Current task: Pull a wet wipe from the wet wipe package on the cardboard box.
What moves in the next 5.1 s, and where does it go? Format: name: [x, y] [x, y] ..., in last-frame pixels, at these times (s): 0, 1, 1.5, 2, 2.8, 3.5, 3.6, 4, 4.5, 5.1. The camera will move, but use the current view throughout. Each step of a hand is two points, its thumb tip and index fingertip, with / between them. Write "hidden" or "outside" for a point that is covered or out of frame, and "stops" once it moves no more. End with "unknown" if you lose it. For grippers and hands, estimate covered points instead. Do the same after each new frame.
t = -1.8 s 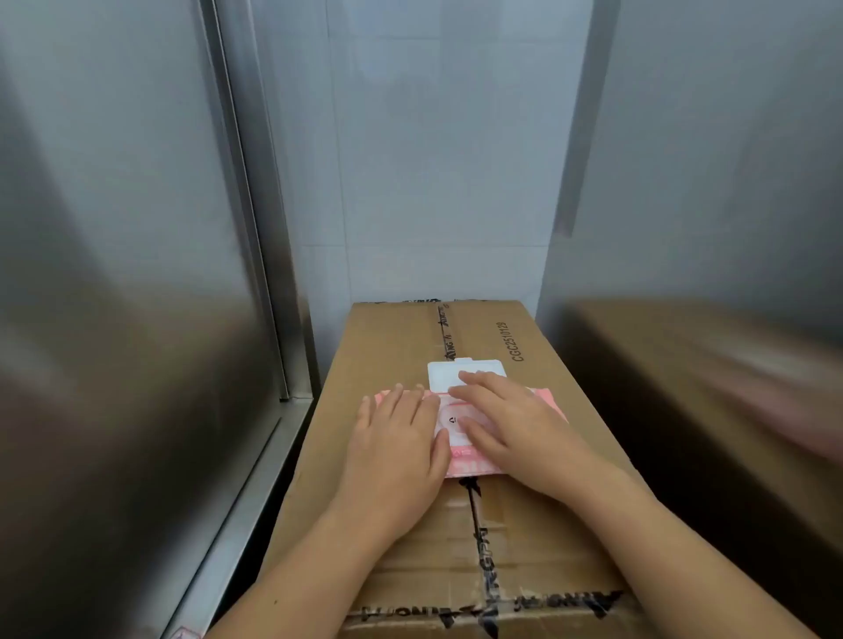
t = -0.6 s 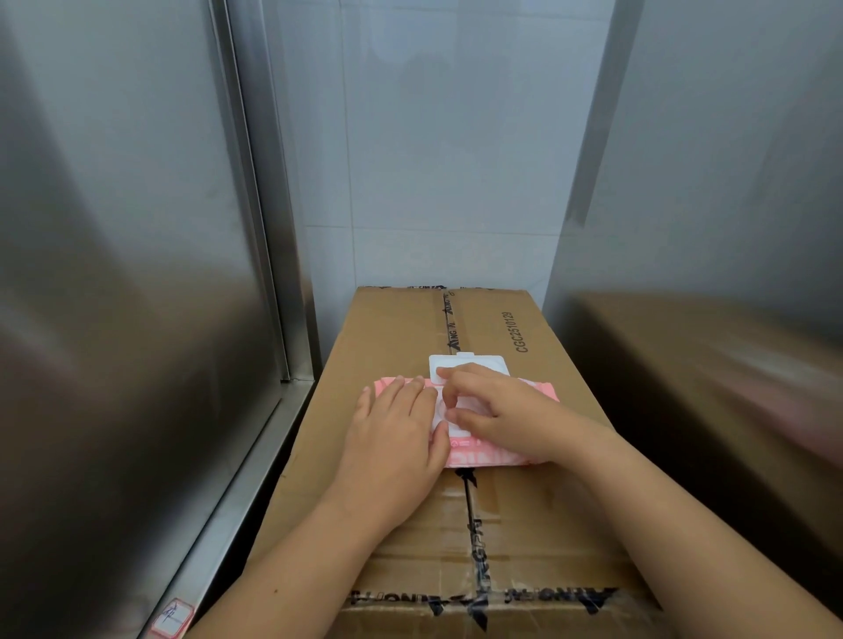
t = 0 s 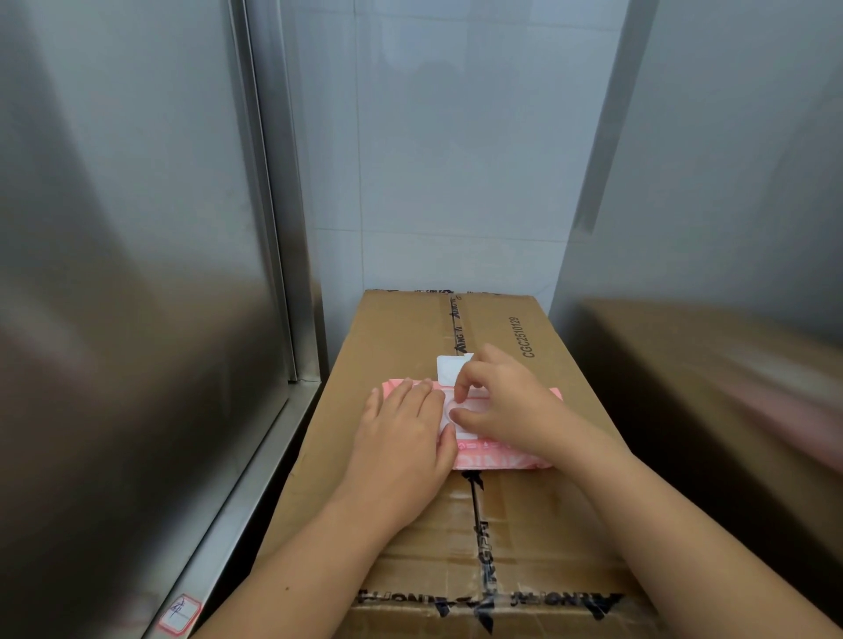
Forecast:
left hand: [445, 435]/[438, 403] [450, 427]/[443, 394] [448, 435]/[438, 421] [438, 443]/[434, 416] [466, 416]/[475, 384] [484, 405]/[493, 405] [487, 404]/[496, 407] [485, 395]/[479, 409] [487, 397]/[486, 405] [492, 395]/[488, 401]
right hand: [447, 405]/[452, 397] [466, 401]/[472, 412] [491, 390]/[491, 397] [520, 382]/[522, 390] [530, 394]/[536, 398] [528, 397]/[535, 403] stops

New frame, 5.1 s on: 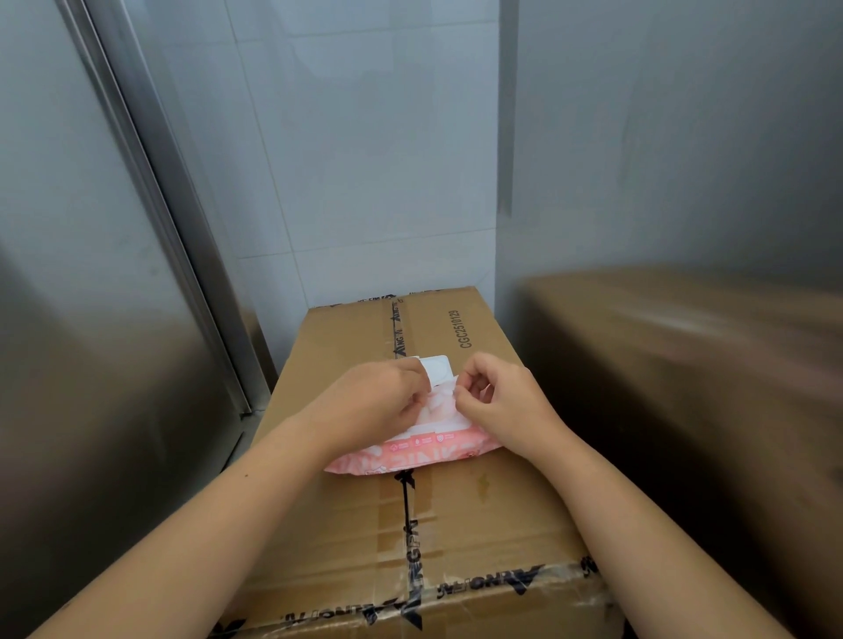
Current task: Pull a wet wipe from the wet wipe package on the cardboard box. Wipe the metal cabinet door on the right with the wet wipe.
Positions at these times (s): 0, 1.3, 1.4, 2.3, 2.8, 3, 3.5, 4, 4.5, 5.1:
white wet wipe: hidden [420, 390] [417, 389] [402, 368] [368, 338] [359, 323] [371, 316] [417, 335] [457, 383] outside
pink wet wipe package: [416, 428] [415, 427] [414, 425] [413, 416] [411, 417] [409, 416] [405, 416] [397, 424] stops
left hand: [419, 394]/[419, 401] [396, 377]/[411, 386] [391, 371]/[409, 381] [360, 332]/[381, 337] [329, 289]/[350, 292] [319, 272]/[337, 274] [339, 262]/[352, 266] [393, 256]/[411, 258] [384, 286]/[405, 295] [566, 635]/[546, 599]
right hand: [456, 389]/[460, 395] [451, 379]/[458, 386] [451, 377]/[458, 384] [453, 377]/[457, 384] [449, 371]/[451, 379] [448, 373]/[449, 380] [434, 367]/[434, 374] [428, 335]/[446, 281] [444, 349]/[454, 364] [572, 531]/[566, 559]

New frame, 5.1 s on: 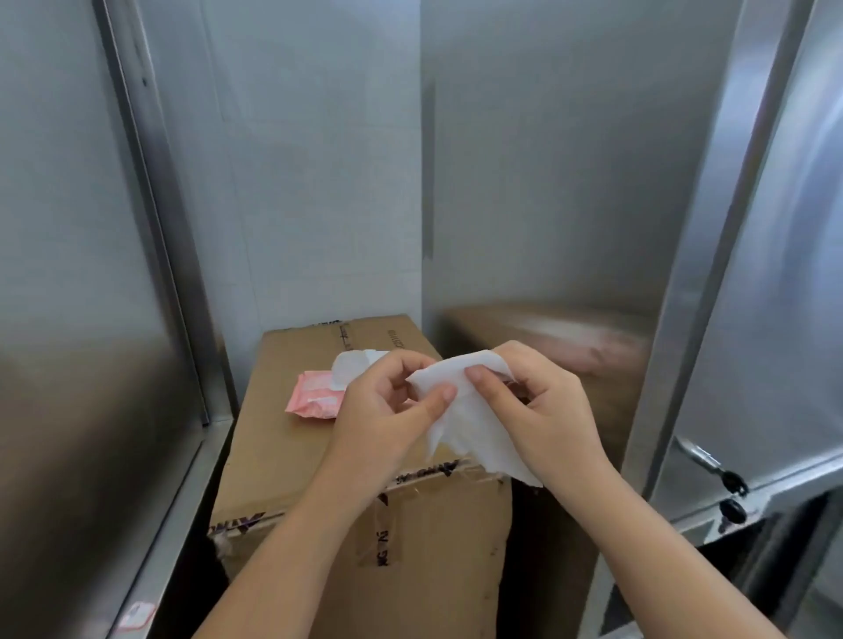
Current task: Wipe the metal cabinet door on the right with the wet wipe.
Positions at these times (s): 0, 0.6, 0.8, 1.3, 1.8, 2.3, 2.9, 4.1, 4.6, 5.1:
white wet wipe: [472, 410] [680, 465] outside outside hidden hidden hidden hidden outside outside
left hand: [462, 387]/[455, 372] [669, 451]/[639, 441] [841, 502]/[780, 488] outside unknown
right hand: [465, 363]/[464, 381] [690, 395]/[689, 422] outside outside unknown

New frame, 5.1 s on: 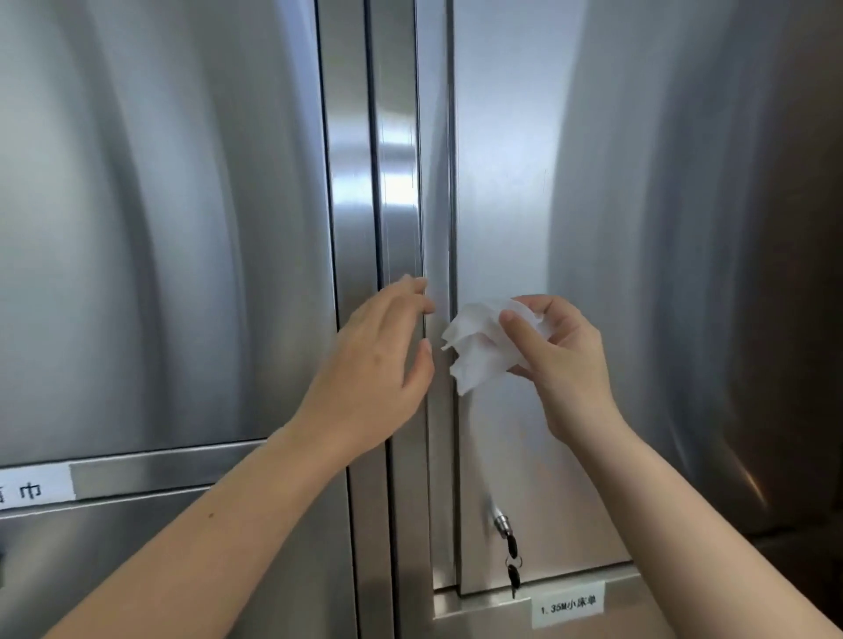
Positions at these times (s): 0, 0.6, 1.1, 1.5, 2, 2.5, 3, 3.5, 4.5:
white wet wipe: [485, 341] [486, 168] [478, 101] [472, 97] [464, 91] [466, 75] [466, 46] [468, 3] outside
stainless steel sliding cabinet door: [632, 270] [632, 270] [632, 270] [632, 270] [632, 270] [632, 270] [632, 270] [632, 270] [618, 198]
left hand: [417, 341]/[428, 312] [441, 165]/[444, 115] [426, 182]/[418, 132] [421, 180]/[414, 129] [420, 178]/[410, 111] [421, 175]/[407, 112] [424, 129]/[405, 33] [422, 130]/[404, 34] [459, 140]/[425, 39]
right hand: [504, 310]/[509, 307] [512, 124]/[510, 122] [493, 51]/[487, 55] [492, 35]/[469, 53] [461, 139]/[456, 94] [442, 135]/[436, 70] [442, 111]/[443, 46] [435, 60]/outside [457, 51]/outside

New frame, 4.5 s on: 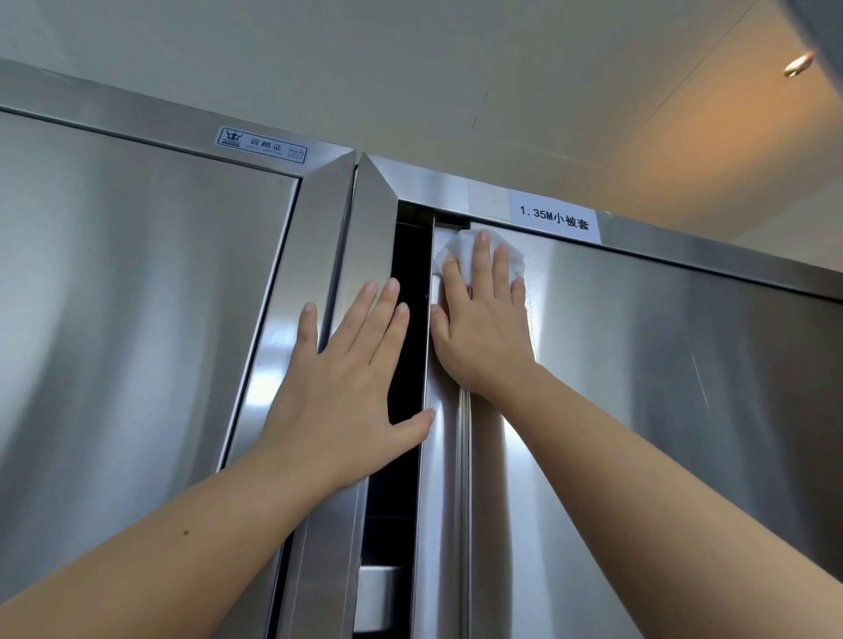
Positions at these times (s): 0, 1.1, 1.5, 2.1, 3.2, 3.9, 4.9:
white wet wipe: [478, 261] [474, 274] [473, 270] [470, 274] [470, 242] [473, 312] [472, 361]
stainless steel sliding cabinet door: [645, 481] [640, 482] [634, 484] [627, 486] [670, 582] stops
left hand: [435, 400]/[399, 286] [433, 394]/[401, 284] [430, 392]/[400, 283] [420, 392]/[398, 281] [421, 391]/[392, 283] [418, 394]/[392, 285] [403, 486]/[379, 365]
right hand: [439, 300]/[449, 247] [435, 316]/[451, 261] [426, 314]/[447, 258] [425, 319]/[447, 262] [424, 280]/[443, 233] [427, 358]/[441, 299] [423, 415]/[440, 343]

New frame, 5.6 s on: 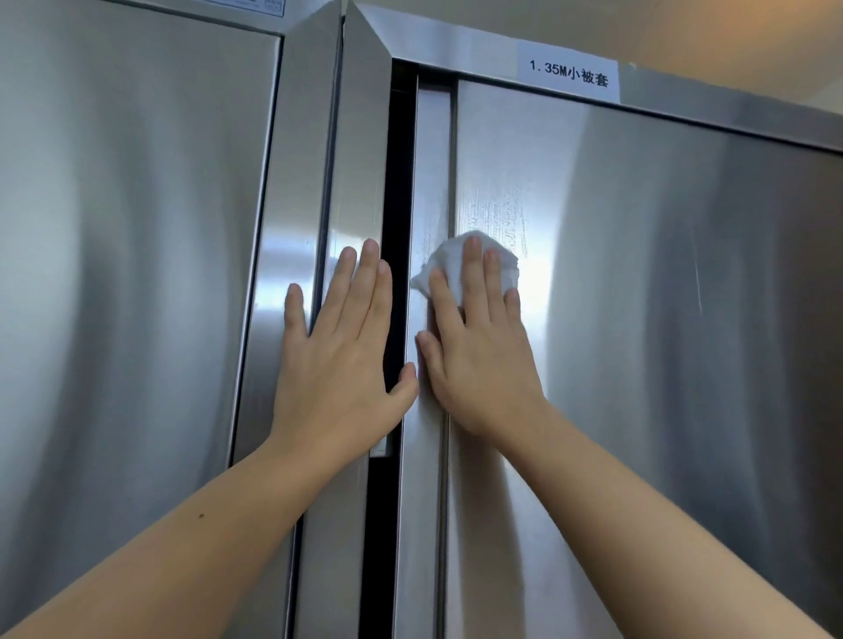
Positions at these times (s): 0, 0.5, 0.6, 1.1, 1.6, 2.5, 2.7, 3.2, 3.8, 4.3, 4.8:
white wet wipe: [469, 267] [471, 315] [472, 295] [471, 333] [472, 375] [465, 529] [464, 487] [464, 555] [468, 633] outside outside
left hand: [408, 355]/[376, 258] [406, 389]/[374, 293] [406, 388]/[376, 291] [403, 427]/[371, 334] [402, 453]/[372, 358] [396, 531]/[359, 435] [395, 535]/[359, 437] [393, 604]/[359, 501] [400, 616]/[361, 511] outside/[361, 599] outside/[355, 627]
right hand: [426, 323]/[440, 251] [429, 376]/[440, 308] [430, 353]/[443, 283] [427, 394]/[442, 324] [424, 438]/[441, 369] [422, 600]/[436, 511] [421, 551]/[444, 476] [419, 627]/[442, 538] outside/[434, 616] outside outside

